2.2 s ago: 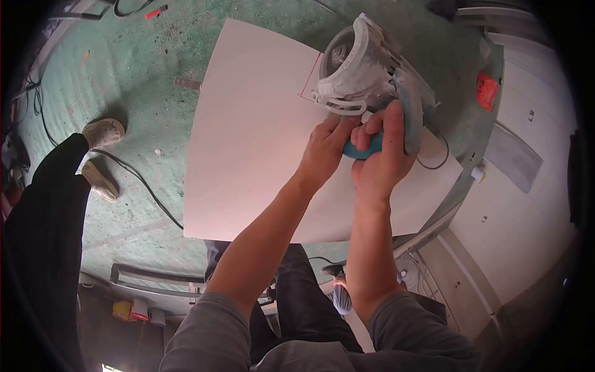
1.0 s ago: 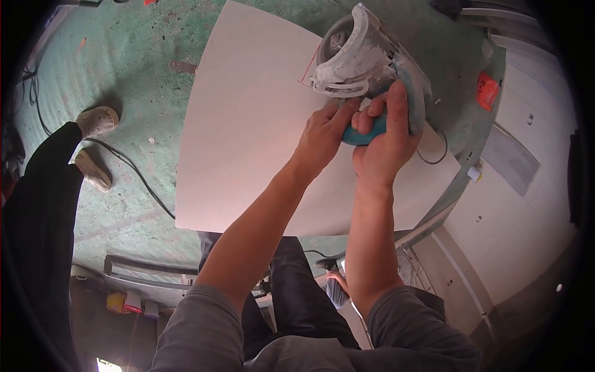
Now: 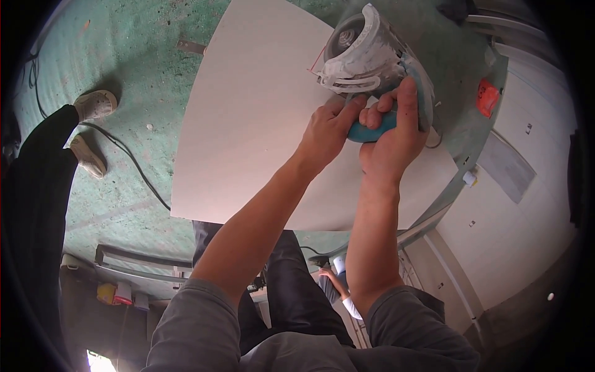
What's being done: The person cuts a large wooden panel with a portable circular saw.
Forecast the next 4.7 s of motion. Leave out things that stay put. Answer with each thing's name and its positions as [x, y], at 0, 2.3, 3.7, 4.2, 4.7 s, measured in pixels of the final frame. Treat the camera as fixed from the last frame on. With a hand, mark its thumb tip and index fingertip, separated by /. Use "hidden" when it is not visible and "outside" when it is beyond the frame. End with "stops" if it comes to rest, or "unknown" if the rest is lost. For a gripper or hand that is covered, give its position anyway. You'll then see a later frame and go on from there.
portable circular saw with teal handle: [377, 68] [323, 91] [353, 8] [335, 51] [297, 92]
left hand: [357, 102]/[358, 125] [307, 127]/[306, 152] [340, 51]/[344, 84] [323, 97]/[321, 128] [292, 129]/[292, 153]

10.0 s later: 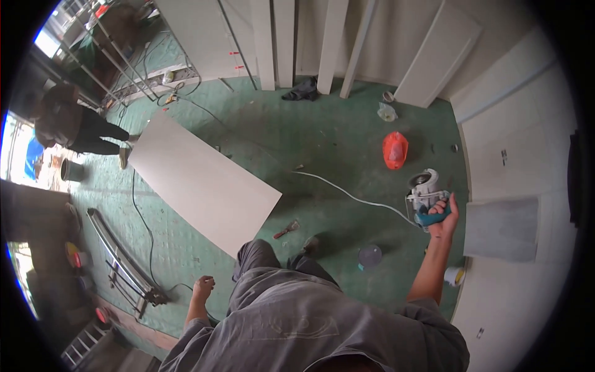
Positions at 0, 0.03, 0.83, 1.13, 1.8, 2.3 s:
portable circular saw with teal handle: [429, 198] [438, 190] outside outside [113, 36] [104, 86]
left hand: [213, 281]/[215, 281] [217, 284]/[218, 283] [210, 27]/[213, 29] [217, 3]/[217, 7] [116, 54]/[118, 55] [107, 88]/[108, 87]
right hand: [449, 192]/[443, 197] [461, 185]/[454, 189] outside outside [113, 33]/[114, 34] [102, 86]/[103, 87]

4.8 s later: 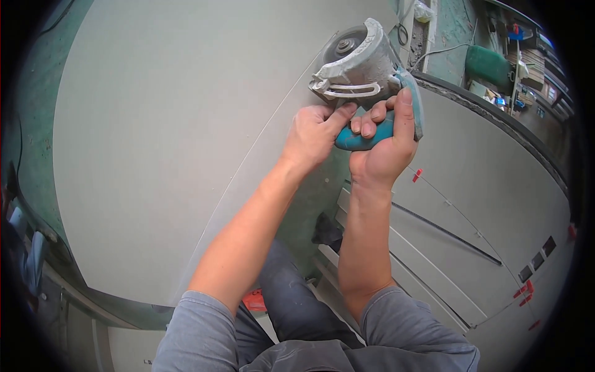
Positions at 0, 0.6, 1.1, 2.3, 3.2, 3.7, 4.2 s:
portable circular saw with teal handle: [365, 78] [327, 93] [317, 105] [284, 97] [265, 101] [287, 106] [268, 116]
left hand: [348, 111]/[343, 134] [315, 125]/[309, 150] [306, 138]/[304, 158] [276, 134]/[279, 160] [261, 145]/[266, 173] [268, 156]/[271, 180] [265, 157]/[270, 181]

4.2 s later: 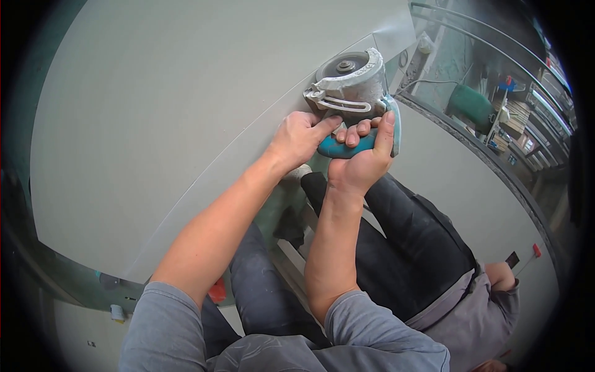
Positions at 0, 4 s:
portable circular saw with teal handle: [352, 97] [328, 113]
left hand: [336, 121]/[326, 141] [306, 142]/[296, 159]

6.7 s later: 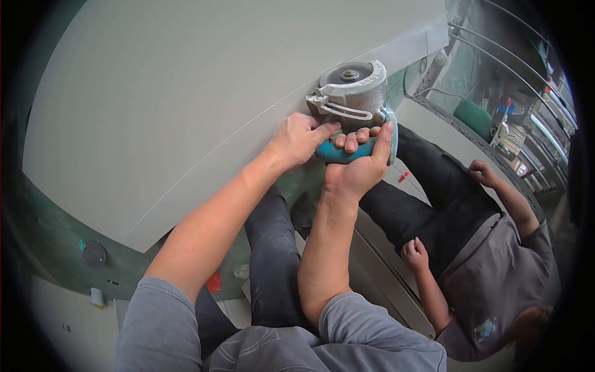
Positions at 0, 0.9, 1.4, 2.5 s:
portable circular saw with teal handle: [354, 105] [320, 116] [330, 120] [326, 124]
right hand: [392, 131]/[375, 133] [358, 133]/[345, 134] [365, 140]/[351, 142] [359, 144]/[346, 145]

